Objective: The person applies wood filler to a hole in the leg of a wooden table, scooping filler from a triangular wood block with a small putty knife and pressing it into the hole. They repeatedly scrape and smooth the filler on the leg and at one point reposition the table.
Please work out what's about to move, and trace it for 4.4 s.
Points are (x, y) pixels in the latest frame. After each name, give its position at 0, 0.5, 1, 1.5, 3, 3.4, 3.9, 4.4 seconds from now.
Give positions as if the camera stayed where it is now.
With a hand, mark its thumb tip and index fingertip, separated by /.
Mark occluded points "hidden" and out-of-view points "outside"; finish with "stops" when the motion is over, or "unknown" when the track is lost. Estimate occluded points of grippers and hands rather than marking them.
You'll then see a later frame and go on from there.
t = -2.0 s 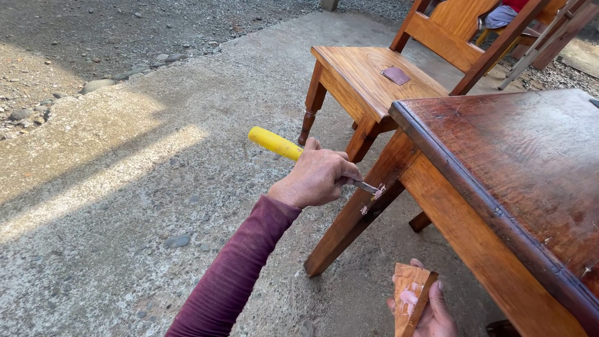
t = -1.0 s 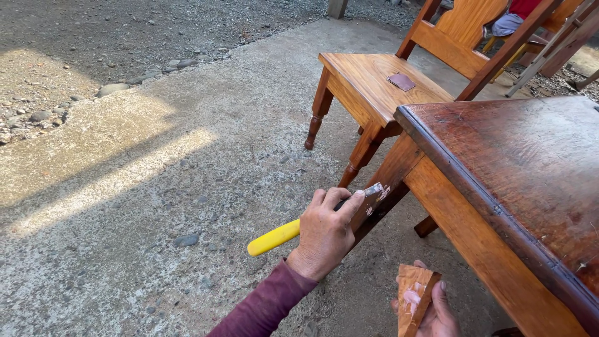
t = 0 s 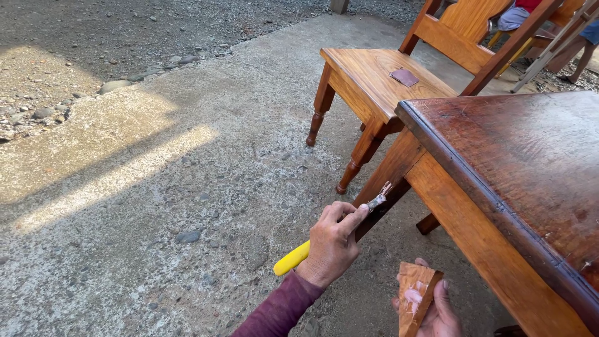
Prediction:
yellow-handled putty knife: (306, 250) (304, 238) (299, 242) (296, 228) (284, 273) (294, 274) (300, 273) (341, 240)
left hand: (354, 227)/(367, 208) (362, 209)/(368, 190) (351, 220)/(363, 203) (357, 208)/(368, 187) (336, 237)/(348, 219) (340, 241)/(352, 221) (346, 238)/(355, 220) (340, 248)/(349, 233)
right hand: (445, 279)/(421, 265) (447, 280)/(422, 265) (444, 281)/(421, 266) (446, 280)/(421, 265) (449, 283)/(424, 265) (453, 286)/(428, 268) (455, 287)/(428, 269) (450, 281)/(425, 263)

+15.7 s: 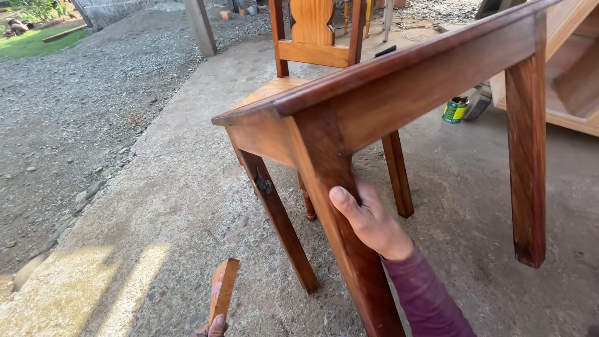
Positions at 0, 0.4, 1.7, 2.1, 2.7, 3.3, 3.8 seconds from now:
yellow-handled putty knife: hidden (209, 326) outside hidden hidden (185, 271) (195, 262)
triangular wood block with filler: (223, 288) (227, 279) (323, 258) (322, 250) (304, 236) (289, 236) (285, 238)
dark varnished wooden table: (393, 98) (388, 94) (335, 106) stops
left hand: (219, 312)/(220, 317) (224, 308)/(230, 319) (230, 312)/(230, 309) unknown
right hand: (335, 190)/(325, 191) (382, 186)/(364, 186) (325, 255)/(318, 230) (329, 252)/(329, 230) (312, 236)/(313, 218) (295, 233)/(295, 215) (289, 232)/(290, 216)

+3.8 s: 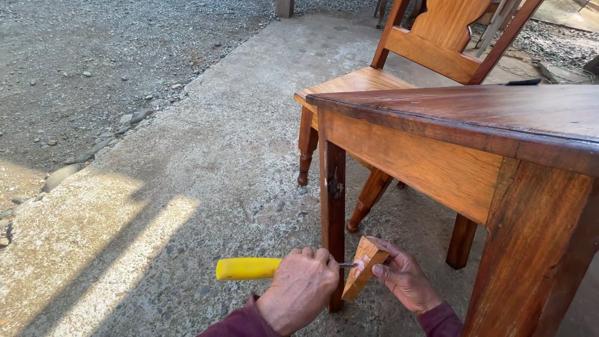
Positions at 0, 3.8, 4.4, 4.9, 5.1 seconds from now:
yellow-handled putty knife: (271, 269) (287, 257) (294, 288) (292, 285) (282, 284)
triangular wood block with filler: (364, 266) (414, 291) (394, 282) (391, 289) (392, 288)
left hand: (318, 281)/(320, 268) (327, 243)/(341, 229) (352, 307)/(362, 277) (342, 311)/(356, 294) (340, 296)/(355, 291)
right hand: (377, 264)/(371, 241) (424, 315)/(418, 291) (407, 288)/(409, 261) (399, 293)/(405, 267) (401, 290)/(408, 267)

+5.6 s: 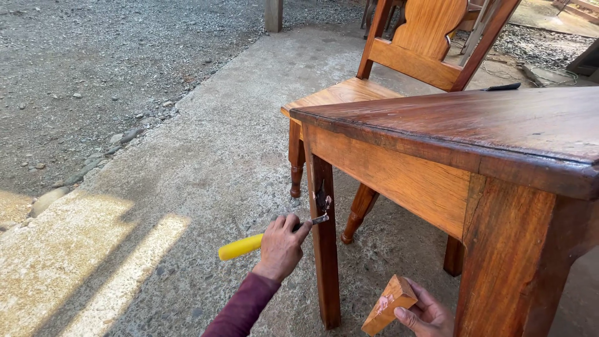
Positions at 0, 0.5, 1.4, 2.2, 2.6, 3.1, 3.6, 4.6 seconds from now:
yellow-handled putty knife: (256, 242) (268, 196) (269, 220) (269, 234) (265, 233) (253, 255) (249, 291) (261, 307)
triangular wood block with filler: (389, 303) (389, 305) (392, 306) (396, 303) (400, 301) (393, 291) (377, 275) (373, 280)
left hand: (294, 237)/(309, 221) (301, 211)/(313, 208) (305, 220)/(304, 221) (306, 226)/(310, 213) (298, 226)/(306, 210) (290, 237)/(303, 222) (305, 294)/(317, 273) (313, 316)/(316, 290)
right hand: (402, 301)/(404, 282) (401, 305)/(403, 283) (403, 306)/(406, 284) (407, 301)/(410, 282) (410, 300)/(413, 281) (408, 290)/(408, 273) (392, 280)/(393, 253) (386, 284)/(387, 257)

